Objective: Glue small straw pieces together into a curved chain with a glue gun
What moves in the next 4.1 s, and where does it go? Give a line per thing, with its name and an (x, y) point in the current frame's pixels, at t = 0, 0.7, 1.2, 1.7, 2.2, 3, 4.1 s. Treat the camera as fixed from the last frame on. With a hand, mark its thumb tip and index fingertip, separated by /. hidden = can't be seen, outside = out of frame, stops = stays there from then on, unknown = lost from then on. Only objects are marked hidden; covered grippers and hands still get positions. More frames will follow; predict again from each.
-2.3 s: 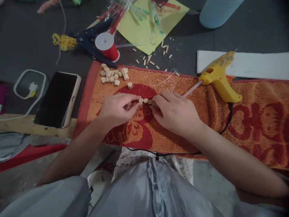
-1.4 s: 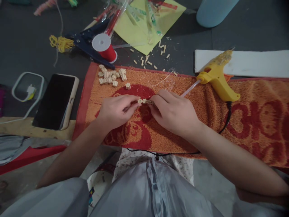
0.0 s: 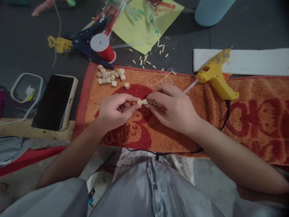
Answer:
left hand: (140, 103)/(138, 101) (139, 105)/(138, 102) (139, 106)/(139, 101) (142, 110)/(142, 103) (141, 109)/(142, 105) (141, 108)/(143, 101) (141, 106)/(142, 102)
right hand: (148, 104)/(146, 103) (148, 105)/(145, 105) (146, 110)/(146, 105) (147, 108)/(148, 108) (148, 109)/(148, 109) (146, 108)/(149, 113) (146, 114)/(148, 104)

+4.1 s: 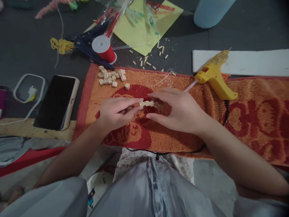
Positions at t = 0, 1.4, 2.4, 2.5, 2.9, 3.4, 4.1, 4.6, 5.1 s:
left hand: (141, 106)/(142, 102) (138, 105)/(139, 102) (137, 105)/(141, 99) (136, 105)/(141, 98) (136, 106)/(140, 100) (137, 105)/(139, 101) (137, 105)/(140, 100) (137, 107)/(138, 104) (137, 109)/(137, 106)
right hand: (146, 114)/(148, 104) (160, 106)/(157, 109) (159, 110)/(159, 110) (158, 110)/(159, 110) (159, 111)/(159, 109) (159, 109)/(161, 112) (158, 111)/(161, 112) (159, 107)/(161, 109) (161, 106)/(160, 108)

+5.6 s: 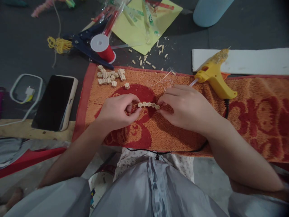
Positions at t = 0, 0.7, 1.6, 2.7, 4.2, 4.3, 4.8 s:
left hand: (137, 109)/(137, 105) (137, 107)/(137, 105) (138, 107)/(138, 103) (137, 108)/(138, 103) (142, 109)/(141, 106) (143, 109)/(142, 105) (143, 111)/(137, 116)
right hand: (161, 106)/(161, 107) (160, 106)/(160, 108) (160, 107)/(160, 108) (159, 107)/(160, 108) (150, 106)/(149, 106) stops

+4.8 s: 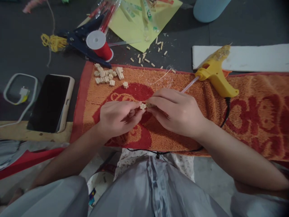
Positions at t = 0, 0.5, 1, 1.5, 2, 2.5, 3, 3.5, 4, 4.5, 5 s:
chain of glued straw pieces: (149, 106) (151, 102) (150, 106) (149, 111) (150, 99) (149, 104) stops
left hand: (143, 111)/(136, 115) (144, 107)/(142, 102) (143, 109)/(142, 105) (139, 105)/(139, 110) (132, 98)/(130, 102) (141, 110)/(142, 102) (141, 109)/(143, 104) (141, 108)/(141, 104) stops
right hand: (150, 106)/(147, 107) (151, 104)/(146, 102) (152, 104)/(147, 105) (150, 108)/(147, 111) (151, 105)/(149, 100) (148, 107)/(148, 105) (149, 108)/(149, 106) (154, 110)/(152, 106) (161, 108)/(155, 106) (163, 107)/(155, 106) (163, 107)/(154, 106)

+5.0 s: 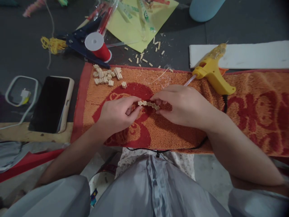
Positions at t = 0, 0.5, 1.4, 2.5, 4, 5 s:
right hand: (161, 106)/(152, 105) (161, 107)/(153, 105) (163, 108)/(153, 106) (162, 106)/(154, 105) (166, 102)/(163, 109) (163, 101)/(161, 107)

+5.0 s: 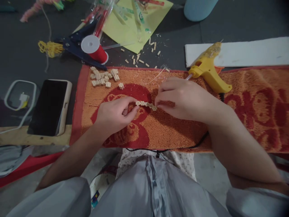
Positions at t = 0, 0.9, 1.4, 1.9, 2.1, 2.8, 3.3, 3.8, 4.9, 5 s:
left hand: (135, 107)/(134, 103) (135, 107)/(134, 103) (135, 105)/(135, 102) (134, 104)/(135, 104) (129, 100)/(131, 99) (134, 108)/(136, 104) (135, 110)/(135, 105) (134, 107)/(135, 103) stops
right hand: (160, 101)/(159, 107) (174, 94)/(174, 101) (157, 108)/(159, 108) (156, 108)/(159, 108) (156, 107)/(159, 108) (157, 107)/(159, 108) (158, 106)/(160, 107) (157, 107)/(159, 108) (154, 111)/(159, 109) (152, 112)/(158, 108)

